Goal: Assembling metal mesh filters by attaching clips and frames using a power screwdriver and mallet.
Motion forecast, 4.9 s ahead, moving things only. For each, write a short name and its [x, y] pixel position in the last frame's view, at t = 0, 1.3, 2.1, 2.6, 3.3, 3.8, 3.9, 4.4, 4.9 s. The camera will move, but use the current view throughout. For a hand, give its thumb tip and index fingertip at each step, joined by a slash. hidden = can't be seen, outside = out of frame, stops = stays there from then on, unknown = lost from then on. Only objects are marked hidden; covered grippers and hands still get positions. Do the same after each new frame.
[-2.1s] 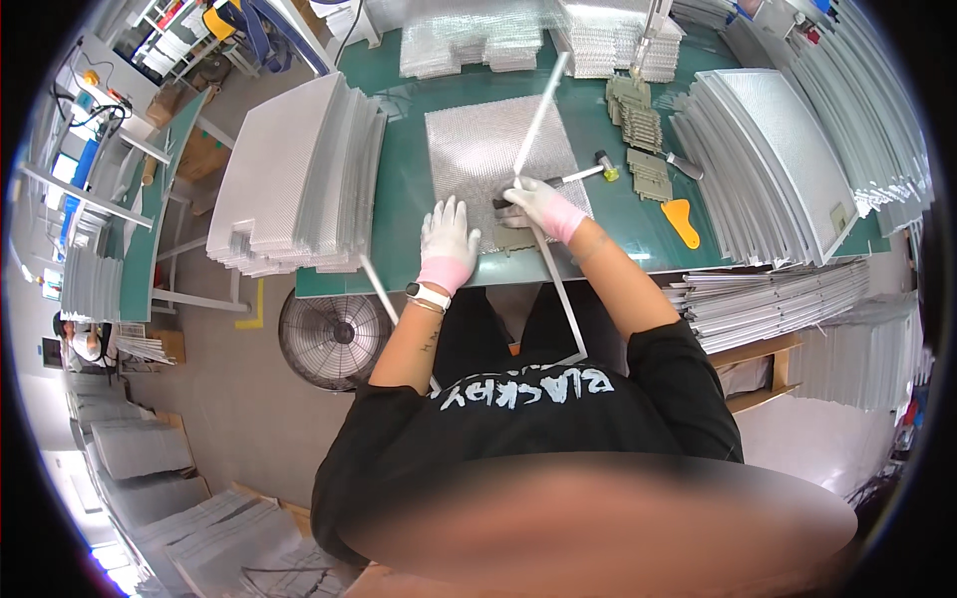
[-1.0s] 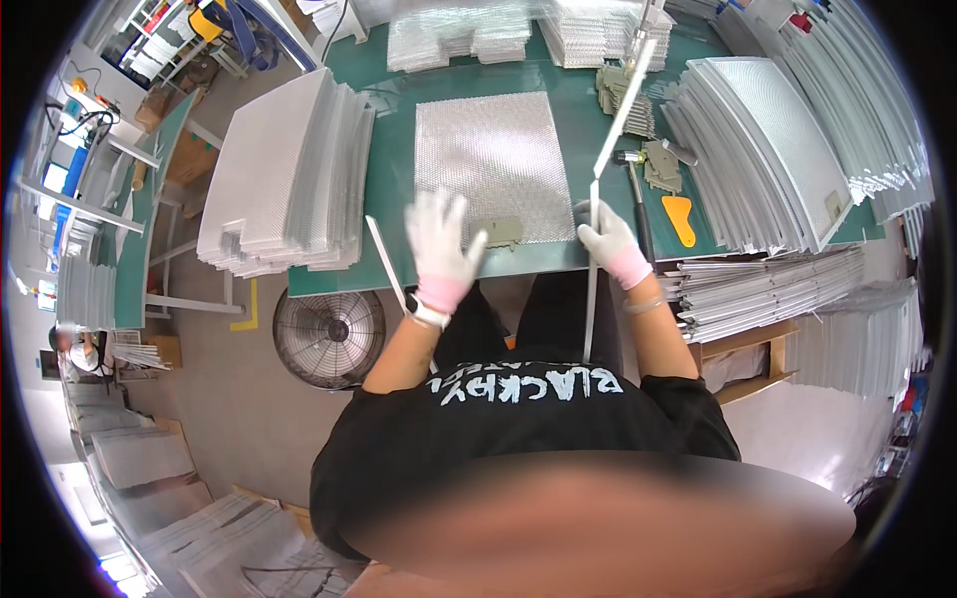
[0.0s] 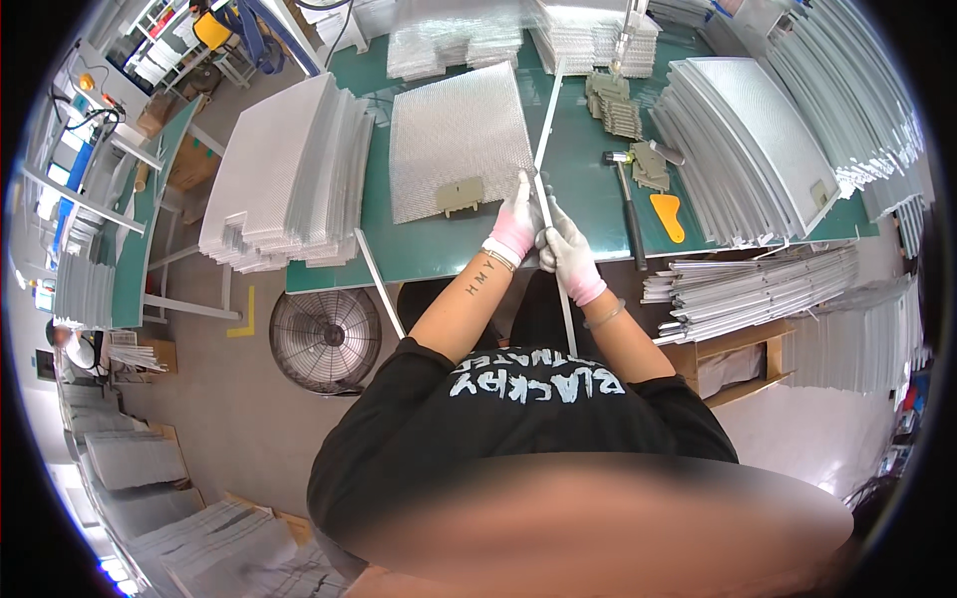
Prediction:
metal mesh panel with olive clip: [459, 144] [474, 162] outside [451, 9] [440, 7] [449, 19] [445, 20] [449, 19] [451, 26]
folding aluminum filter frame: [549, 224] [585, 254] [589, 172] [587, 159] stops
left hand: [519, 172]/[542, 178] [410, 228]/[407, 208] [347, 121]/[340, 105] [373, 141]/[359, 124] [362, 133]/[341, 112] [372, 149]/[358, 128] [368, 150]/[355, 126] [358, 133]/[351, 128] [365, 143]/[358, 127]
right hand: [549, 231]/[547, 199] [566, 197]/[568, 194] [580, 76]/[588, 85] [585, 91]/[582, 74] [587, 92]/[590, 95] [584, 110]/[589, 113] [587, 114]/[584, 103] [593, 96]/[595, 82] [591, 99]/[592, 80]

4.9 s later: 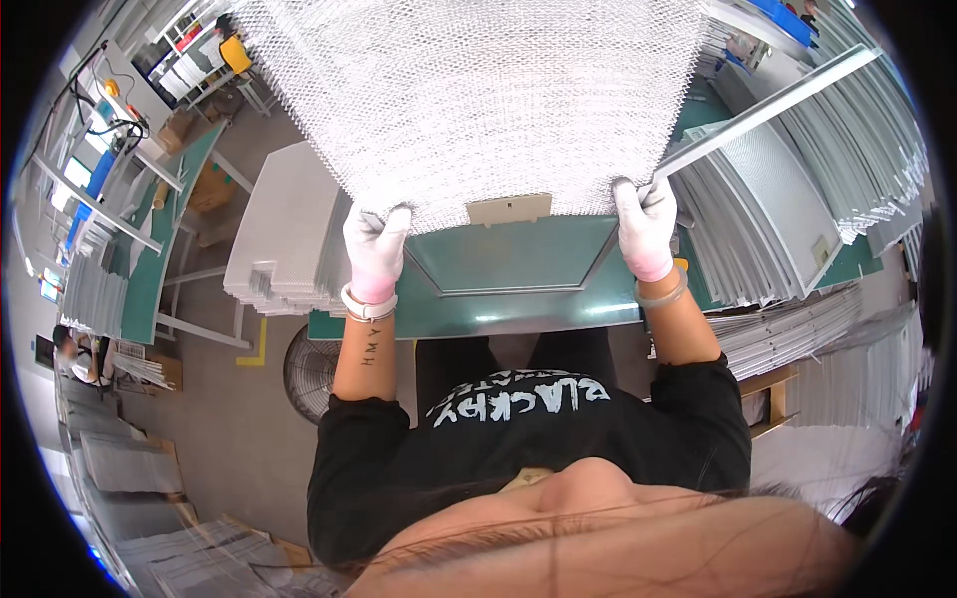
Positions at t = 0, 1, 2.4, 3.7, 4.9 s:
metal mesh panel with olive clip: [486, 97] [486, 117] [485, 136] [504, 218] [492, 228]
folding aluminum filter frame: [609, 244] [606, 247] [601, 249] [614, 211] [598, 220]
left hand: [402, 210]/[396, 195] [401, 197]/[389, 178] [381, 205]/[371, 190] [438, 255]/[427, 233] [398, 227]/[395, 217]
right hand: [614, 179]/[616, 160] [619, 170]/[620, 158] [609, 177]/[610, 156] [580, 240]/[587, 216] [603, 186]/[586, 148]

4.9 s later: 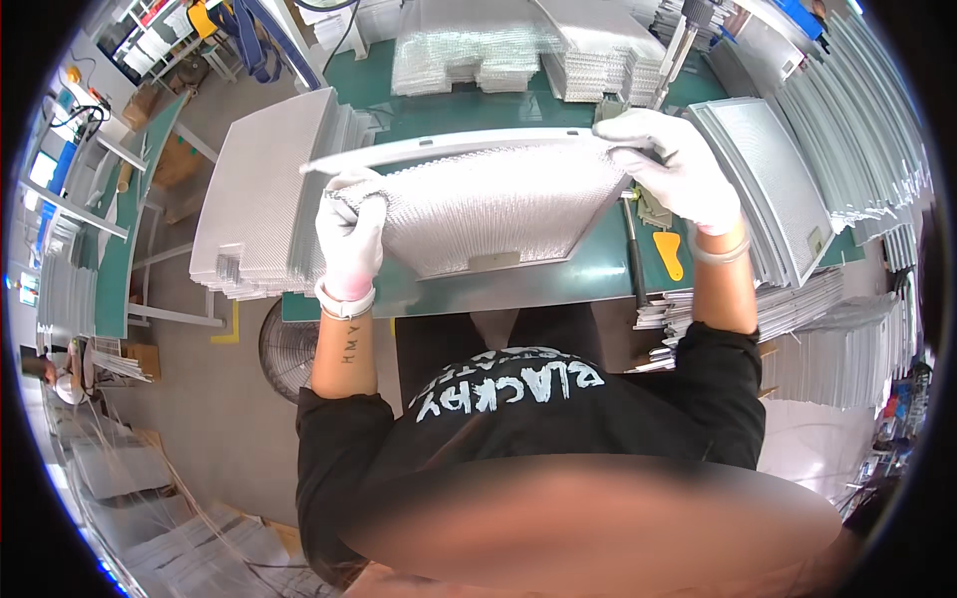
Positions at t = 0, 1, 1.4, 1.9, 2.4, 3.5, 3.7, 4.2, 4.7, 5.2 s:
metal mesh panel with olive clip: [490, 202] [465, 209] [458, 210] [468, 225] [457, 176] [484, 171] [470, 157] [477, 157] [476, 150] [471, 147]
folding aluminum filter frame: [610, 199] [585, 228] [584, 229] [591, 236] [586, 191] [483, 123] [484, 116] [489, 114] [487, 104] [475, 99]
small mallet with black handle: [631, 239] [631, 239] [631, 239] [631, 239] [631, 239] [685, 199] [637, 238] stops
orange power screwdriver with screw feeder: [695, 15] [695, 15] [695, 15] [695, 15] [695, 15] [695, 15] [695, 15] [664, 21] [671, 18] [648, 36]
left hand: [380, 200]/[378, 189] [380, 163]/[333, 145] [358, 170]/[329, 149] [356, 185]/[329, 165] [340, 129]/[325, 97] [595, 174]/[576, 150] [615, 185]/[591, 164] [620, 158]/[602, 162] [621, 158]/[608, 156] [620, 162]/[622, 147]
right hand: [616, 161]/[601, 118] [544, 159]/[476, 129] [538, 164]/[470, 135] [427, 175]/[424, 150] [660, 192]/[663, 165] [710, 256]/[716, 202] [656, 267]/[649, 233] outside outside outside

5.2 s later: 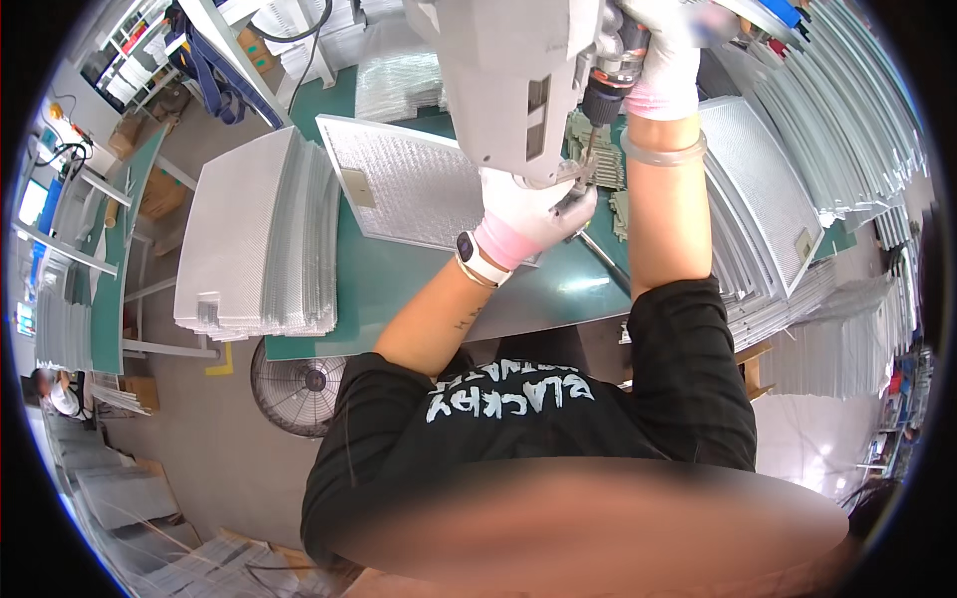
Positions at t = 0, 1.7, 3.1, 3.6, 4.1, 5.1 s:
metal mesh panel with olive clip: [426, 187] [511, 333] [499, 378] [530, 359] [498, 270] [451, 256]
folding aluminum filter frame: [426, 136] [496, 279] [540, 360] [513, 326] [513, 160] [456, 132]
orange power screwdriver with screw feeder: [598, 52] [595, 137] [558, 211] [637, 110] [666, 62] outside
left hand: [585, 188]/[585, 173] [496, 298]/[480, 295] [522, 372]/[525, 341] [515, 349]/[495, 344] [528, 185]/[498, 169] [467, 152]/[438, 142]
right hand: outside [611, 83]/[595, 90] [541, 266]/[505, 201] [673, 24]/[653, 8] [722, 79]/[736, 29] [579, 280]/[591, 212]

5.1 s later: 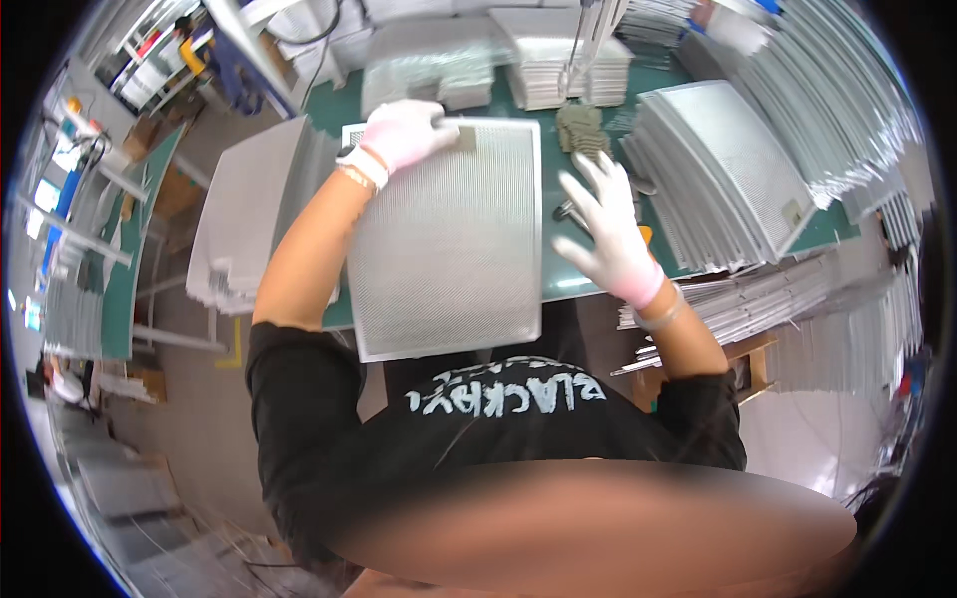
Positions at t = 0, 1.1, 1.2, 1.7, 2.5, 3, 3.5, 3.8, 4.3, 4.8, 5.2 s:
left hand: [456, 134]/[431, 128] [242, 257]/[220, 264] [240, 259]/[218, 266] [419, 205]/[410, 172] [514, 178]/[500, 161] stops

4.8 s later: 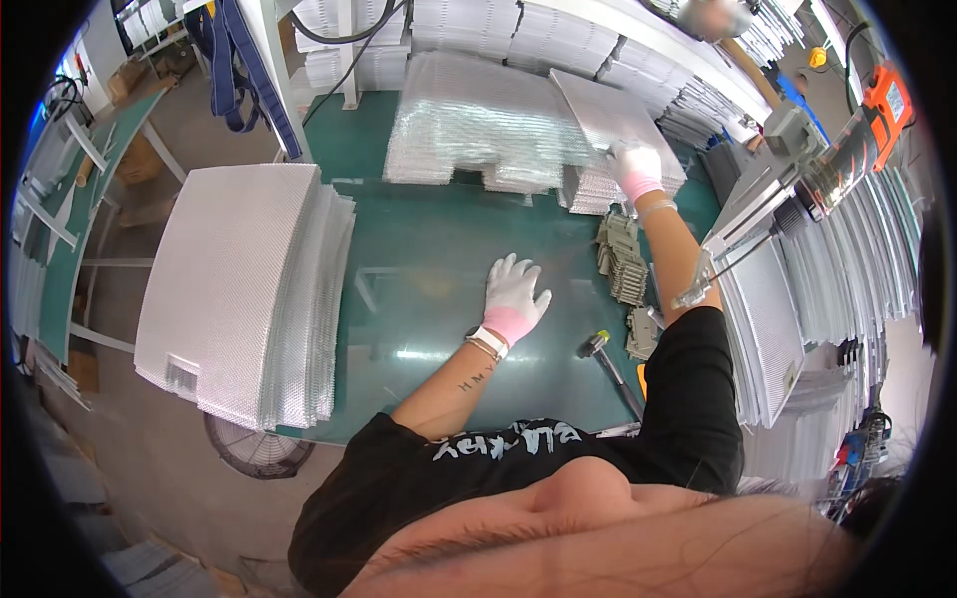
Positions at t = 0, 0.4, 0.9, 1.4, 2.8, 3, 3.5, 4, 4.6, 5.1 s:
fine notched mesh sheet: [218, 284] [218, 284] [212, 285] [221, 270] [97, 270] [409, 284] [481, 345] stops
left hand: [546, 292]/[536, 267] [546, 289]/[536, 266] [252, 363]/[196, 345] [234, 361]/[177, 322] [112, 496]/[63, 429] [409, 492]/[347, 453] [497, 339]/[490, 314] [457, 96]/[432, 78] [412, 92]/[412, 84] [398, 60]/[391, 49]
right hand: [609, 157]/[615, 156] [607, 175]/[604, 156] [534, 335]/[552, 302] [593, 281]/[599, 260] [562, 115]/[560, 105] [554, 129]/[568, 117] [558, 150]/[569, 131] [546, 153]/[551, 132] [532, 140]/[534, 121] [570, 133]/[593, 109]

